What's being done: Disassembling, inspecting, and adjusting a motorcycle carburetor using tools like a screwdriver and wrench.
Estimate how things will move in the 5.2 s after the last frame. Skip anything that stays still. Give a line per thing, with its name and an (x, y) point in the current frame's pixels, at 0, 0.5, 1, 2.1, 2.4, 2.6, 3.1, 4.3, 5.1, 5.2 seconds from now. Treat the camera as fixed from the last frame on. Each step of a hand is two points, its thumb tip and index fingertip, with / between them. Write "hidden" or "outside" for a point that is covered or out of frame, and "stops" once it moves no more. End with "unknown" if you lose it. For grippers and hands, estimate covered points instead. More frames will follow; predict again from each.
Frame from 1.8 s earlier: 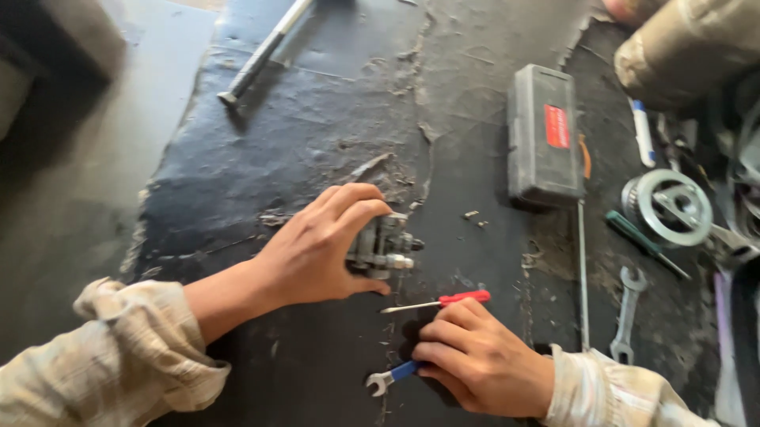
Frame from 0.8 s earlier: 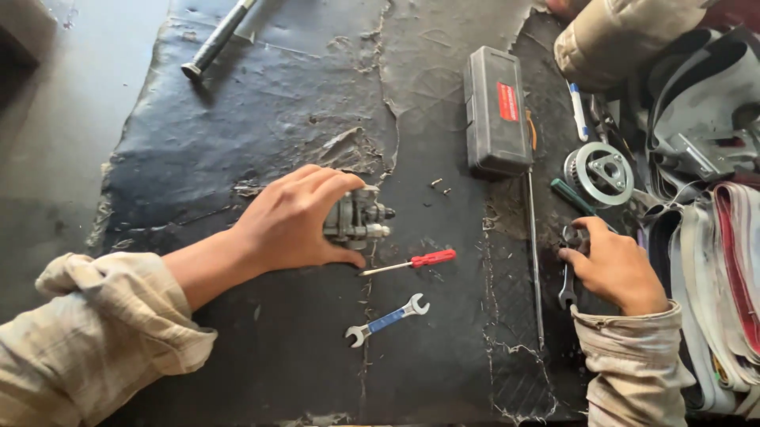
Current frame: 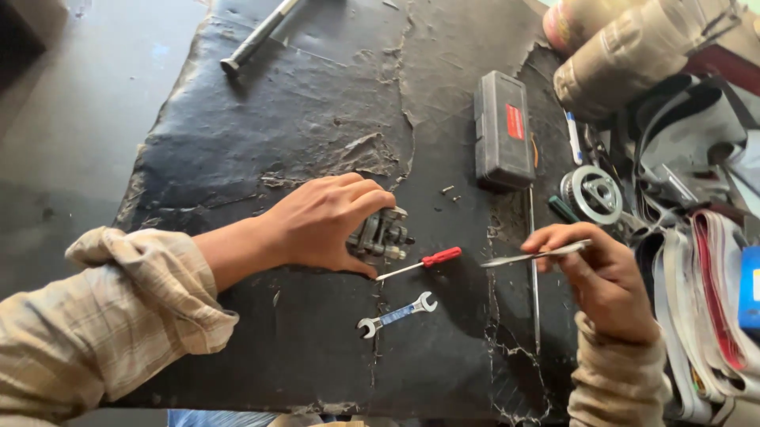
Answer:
grey metal carburetor: (380, 235) (374, 237) (382, 239) (387, 256) (388, 257) (385, 268) (391, 294) (373, 247) (373, 241) (375, 237)
large silver open-end wrench: (537, 254) (452, 218) (445, 218) (435, 240) (449, 254) (434, 274) (408, 301) (408, 311) (476, 283) (476, 283)
left hand: (371, 277)/(392, 203) (368, 281)/(389, 204) (368, 280)/(393, 210) (376, 273)/(395, 227) (376, 290)/(402, 234) (391, 299)/(399, 249) (402, 293)/(410, 280) (386, 229)/(379, 221) (374, 205)/(368, 213) (375, 203)/(369, 212)
right hand: (561, 250)/(549, 241) (489, 184)/(462, 174) (467, 195)/(453, 191) (421, 214)/(443, 211) (447, 226)/(452, 227) (435, 273)/(433, 259) (418, 319)/(422, 331) (420, 334)/(415, 321) (390, 265)/(395, 243) (389, 265)/(395, 242)

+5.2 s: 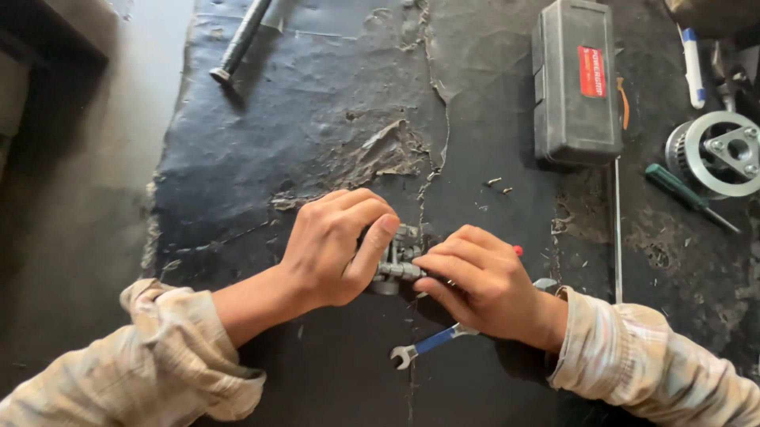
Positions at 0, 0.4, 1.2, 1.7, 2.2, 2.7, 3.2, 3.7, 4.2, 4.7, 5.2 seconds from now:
grey metal carburetor: (395, 259) (402, 253) (396, 248) (394, 245) (380, 243) (388, 252) (396, 258) stops
large silver open-end wrench: (534, 287) (534, 287) (501, 302) (493, 288) (505, 211) (453, 194) (445, 209) (461, 222) (436, 327) (461, 211) (461, 219)
small silver cap nut: (413, 272) (416, 271) (425, 261) (425, 259) (411, 255) (425, 264) (429, 275) (428, 268) (431, 262) (431, 271) (431, 273)
left hand: (392, 221)/(389, 226) (400, 218)/(393, 225) (401, 294)/(399, 213) (397, 280)/(395, 208) (384, 278)/(385, 205) (395, 292)/(401, 218) (397, 300)/(408, 220) stops
right hand: (418, 285)/(421, 262) (418, 283)/(428, 263) (519, 318)/(521, 297) (518, 319)/(502, 309) (482, 236)/(484, 220) (462, 156)/(453, 192) (446, 176)/(443, 210) (460, 215)/(454, 239) (429, 335)/(438, 323) (475, 180)/(463, 209) (466, 201)/(460, 224)

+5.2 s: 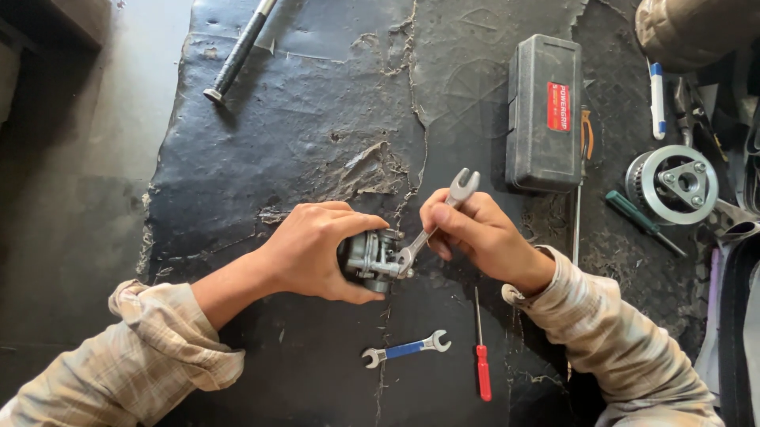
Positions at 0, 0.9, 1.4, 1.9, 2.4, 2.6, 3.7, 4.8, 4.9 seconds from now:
large silver open-end wrench: (435, 225) (461, 308) (428, 226) (428, 226) (429, 228) (429, 224) (403, 348) (393, 327) (391, 324)
right hand: (438, 211)/(432, 230) (451, 309)/(456, 306) (435, 203)/(426, 223) (434, 203)/(425, 223) (436, 210)/(426, 226) (436, 203)/(427, 222) (393, 366)/(398, 355) (398, 342)/(394, 328) (397, 348)/(388, 333)

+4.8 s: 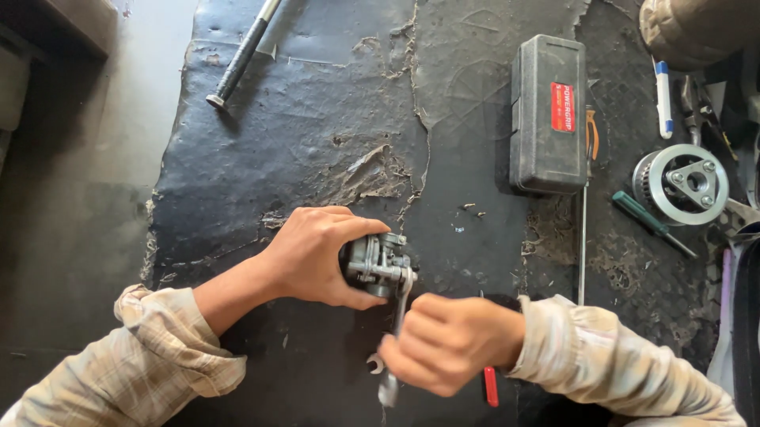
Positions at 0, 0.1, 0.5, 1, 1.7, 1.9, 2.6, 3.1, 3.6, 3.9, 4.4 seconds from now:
large silver open-end wrench: (398, 332) (396, 329) (409, 353) (432, 232) (422, 344) (451, 236) (419, 321) (453, 293) (437, 283) (451, 277) (440, 294)
small silver cap nut: (410, 275) (411, 275) (410, 269) (404, 278) (405, 271) (406, 272) (406, 274) (578, 240) stops
right hand: (402, 347)/(398, 333) (402, 354)/(393, 339) (404, 367)/(412, 356) (445, 216)/(436, 230) (413, 362)/(418, 351) (460, 233)/(456, 239) (412, 336)/(418, 322) (433, 317)/(445, 304) (426, 285)/(438, 278) (441, 278)/(454, 269) (452, 307)/(462, 291)

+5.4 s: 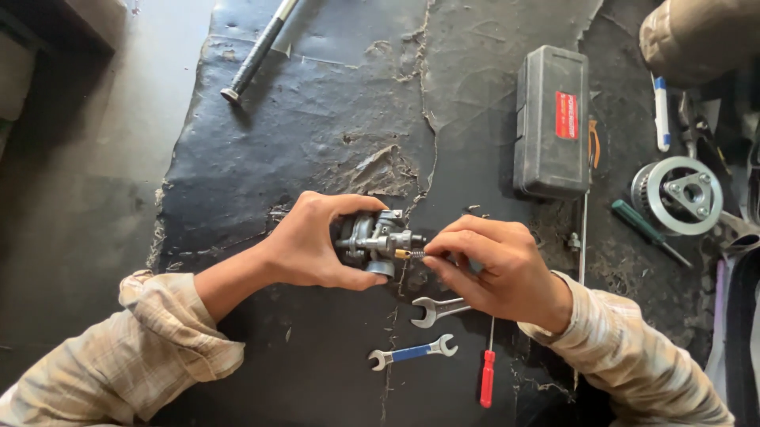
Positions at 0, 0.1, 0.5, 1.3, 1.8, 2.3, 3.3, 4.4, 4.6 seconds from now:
grey metal carburetor: (370, 242) (373, 241) (369, 257) (387, 264) (389, 265) (391, 265) (391, 253) (400, 262) (403, 263)
small silver cap nut: (574, 242) (574, 242) (574, 242) hidden hidden hidden (573, 231) (480, 232) (483, 230)
brass plunger with spring: (407, 253) (409, 254) (412, 256) (456, 209) stops
left hand: (374, 278)/(383, 214) (371, 278)/(383, 212) (367, 292)/(388, 222) (369, 297)/(395, 235) (371, 295)/(395, 236) (370, 296)/(394, 236) (376, 284)/(403, 217) (383, 294)/(411, 224) (384, 293)/(411, 226)
right hand: (431, 263)/(432, 249) (431, 262)/(432, 248) (430, 262)/(433, 248) (455, 215)/(452, 196) (454, 214)/(447, 198) (459, 210)/(456, 194) (577, 247)/(571, 221) (477, 245)/(489, 220) (483, 244)/(496, 219)

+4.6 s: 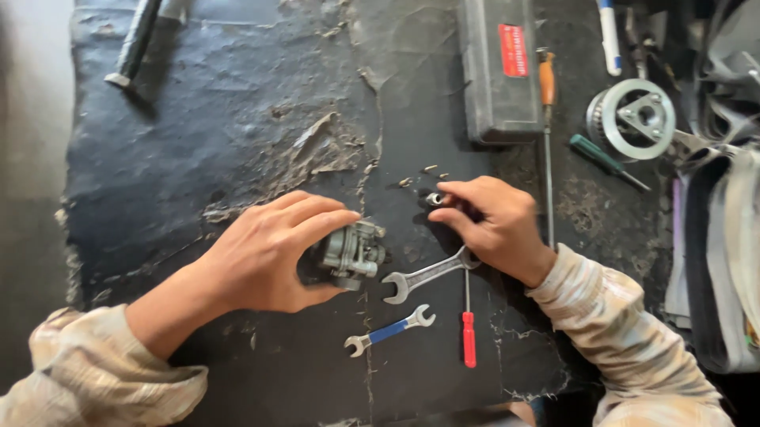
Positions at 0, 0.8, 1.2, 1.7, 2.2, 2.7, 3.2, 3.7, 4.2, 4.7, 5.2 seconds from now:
grey metal carburetor: (350, 253) (345, 284) (345, 277) (347, 276) (341, 259) (325, 233) (319, 250) (365, 287) (364, 296) (367, 291) (360, 289)
left hand: (336, 288)/(352, 211) (326, 305)/(373, 239) (335, 301)/(372, 242) (317, 301)/(370, 242) (307, 289)/(362, 224) (327, 287)/(351, 213) (340, 283)/(321, 220) (338, 293)/(353, 274) (367, 323)/(374, 304) (369, 303)/(372, 301) (366, 306)/(364, 294)
right hand: (436, 214)/(445, 185) (438, 228)/(443, 216) (435, 226)/(441, 215) (435, 225)/(440, 215) (426, 262)/(430, 239) (413, 304)/(426, 279) (407, 294)/(422, 274) (395, 303)/(386, 278) (390, 321)/(384, 313) (393, 310)/(386, 313) (385, 306)/(384, 300)

